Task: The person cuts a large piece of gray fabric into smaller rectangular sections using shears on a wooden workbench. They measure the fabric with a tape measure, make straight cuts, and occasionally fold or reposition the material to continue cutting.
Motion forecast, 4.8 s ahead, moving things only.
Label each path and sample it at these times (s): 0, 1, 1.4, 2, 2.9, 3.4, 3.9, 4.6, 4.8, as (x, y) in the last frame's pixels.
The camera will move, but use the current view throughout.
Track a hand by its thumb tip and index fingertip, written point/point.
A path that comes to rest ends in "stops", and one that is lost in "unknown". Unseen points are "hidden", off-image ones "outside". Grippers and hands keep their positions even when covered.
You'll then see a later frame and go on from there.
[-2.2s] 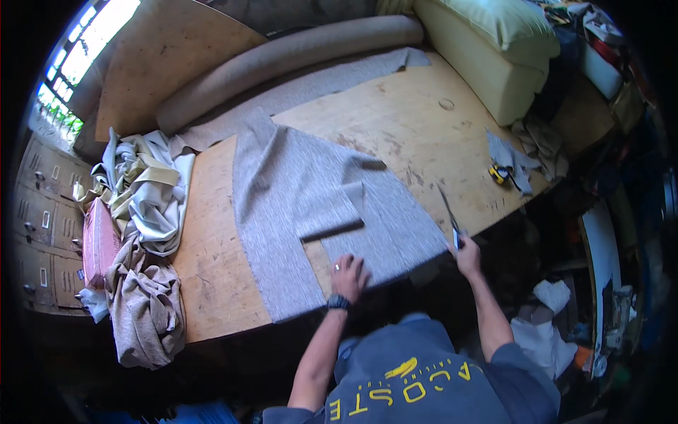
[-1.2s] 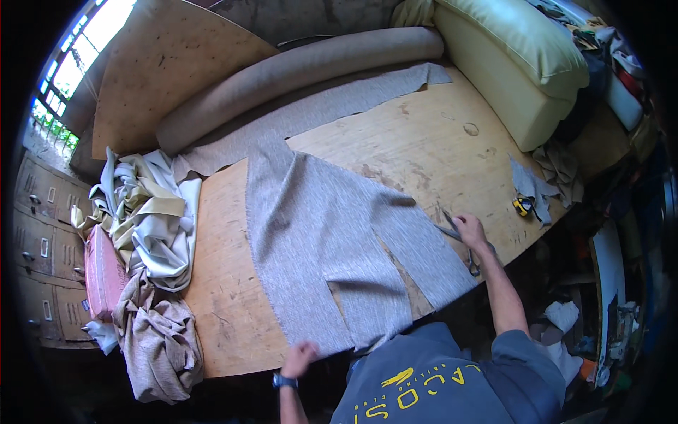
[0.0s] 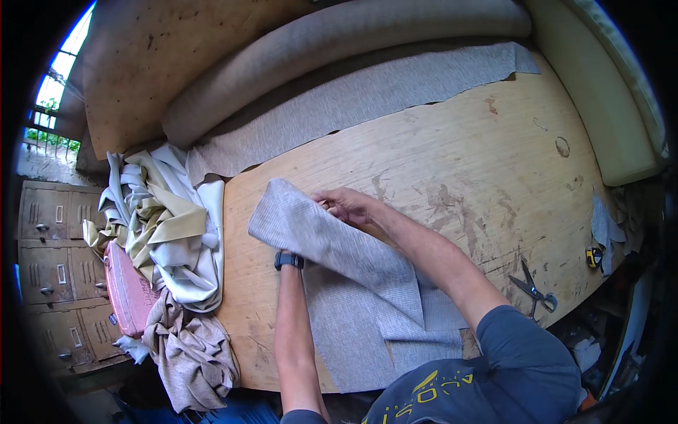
large metal shears: (532, 291) (532, 291) (532, 291) (532, 291) (530, 285) (524, 314) (465, 365) (445, 319) (445, 319)
large gray fabric piece: (355, 281) (383, 225) (382, 248) (391, 274) (392, 271) (392, 271) (392, 271) (376, 247) (372, 246)
left hand: (294, 219)/(281, 214) (256, 207)/(240, 202) (372, 331)/(354, 316) (424, 363)/(418, 352) (453, 348)/(452, 330) (449, 355)/(452, 333) (451, 357)/(452, 338) (438, 354)/(444, 341) (427, 343)/(429, 330)
right hand: (321, 192)/(313, 203) (418, 79)/(429, 68) (477, 312)/(483, 288) (505, 327)/(512, 316) (531, 301)/(537, 288) (509, 322)/(512, 328) (462, 372)/(471, 378) (437, 331)/(446, 339) (436, 333)/(448, 339)

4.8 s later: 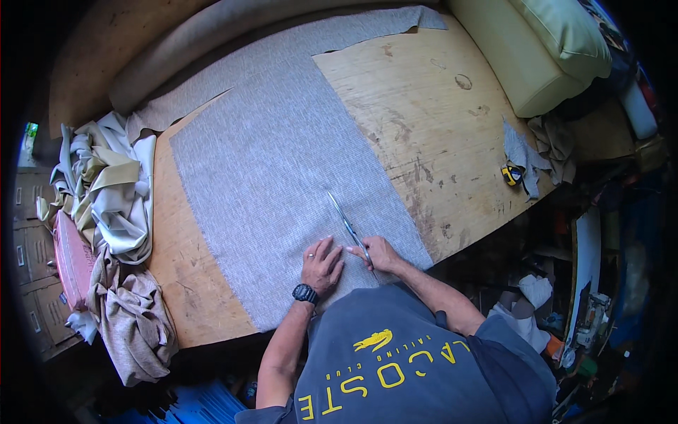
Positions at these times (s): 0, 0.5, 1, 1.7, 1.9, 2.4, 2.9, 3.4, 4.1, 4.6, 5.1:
large metal shears: (350, 228) (337, 206) (321, 178) (308, 149) (308, 147) (293, 124) (285, 108) (279, 91) (354, 295) (323, 306) (302, 274)
right hand: (347, 249)/(363, 258) (333, 227)/(351, 238) (316, 195)/(333, 209) (300, 163)/(318, 176) (299, 160)/(317, 172) (284, 133)/(301, 147) (275, 116)/(293, 128) (268, 99)/(285, 110) (352, 310)/(366, 315) (323, 322)/(340, 330) (298, 291)/(315, 300)

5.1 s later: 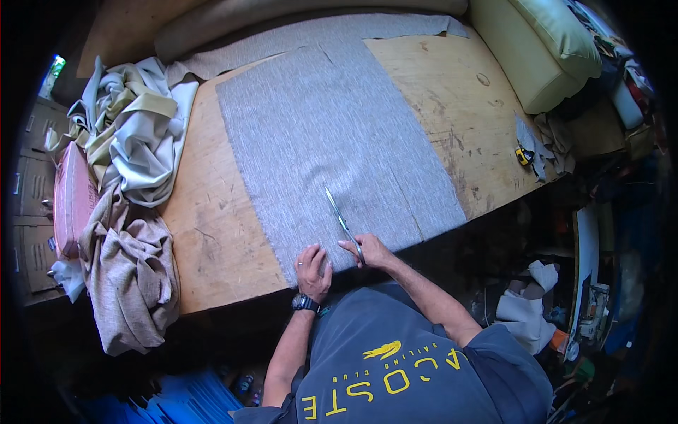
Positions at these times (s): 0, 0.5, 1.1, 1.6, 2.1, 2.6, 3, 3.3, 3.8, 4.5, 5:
large metal shears: (343, 224) (330, 191) (316, 162) (306, 129) (299, 114) (291, 102) (285, 91) (285, 83) (278, 74) (338, 110) (477, 154)
left hand: (328, 266)/(323, 252) (324, 250)/(321, 240) (348, 242)/(347, 224) (349, 245)/(348, 227) (350, 246)/(349, 229) (351, 247)/(350, 230) (352, 249)/(350, 232) (349, 250)/(348, 232) (332, 248)/(332, 232) (340, 245)/(335, 225) (332, 222)/(300, 202)
right hand: (339, 241)/(353, 254) (323, 208)/(338, 223) (314, 185)/(330, 199) (305, 155)/(320, 171) (299, 137)/(312, 153) (290, 123)/(303, 139) (284, 112)/(298, 126) (278, 103)/(292, 116) (260, 86)/(274, 103) (315, 126)/(329, 138) (463, 178)/(475, 171)

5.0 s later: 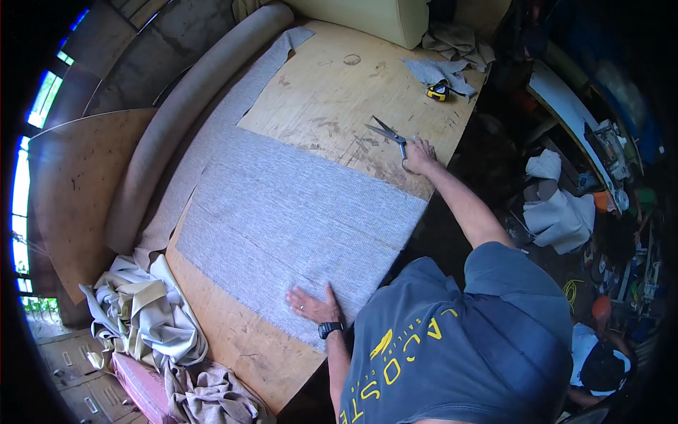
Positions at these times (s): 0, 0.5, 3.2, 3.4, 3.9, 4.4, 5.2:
large gray fabric piece: (291, 226) (280, 225) (564, 99) (560, 71) (558, 74) (585, 128) (603, 142)
left hand: (328, 285)/(295, 289) (356, 259)/(344, 258) (573, 39)/(575, 42) unknown
right hand: (403, 162)/(410, 146) (369, 267)/(364, 251) (611, 96)/(610, 88) (611, 72)/(608, 61) (589, 53)/(587, 46) (621, 136)/(623, 134) (621, 128)/(623, 124)

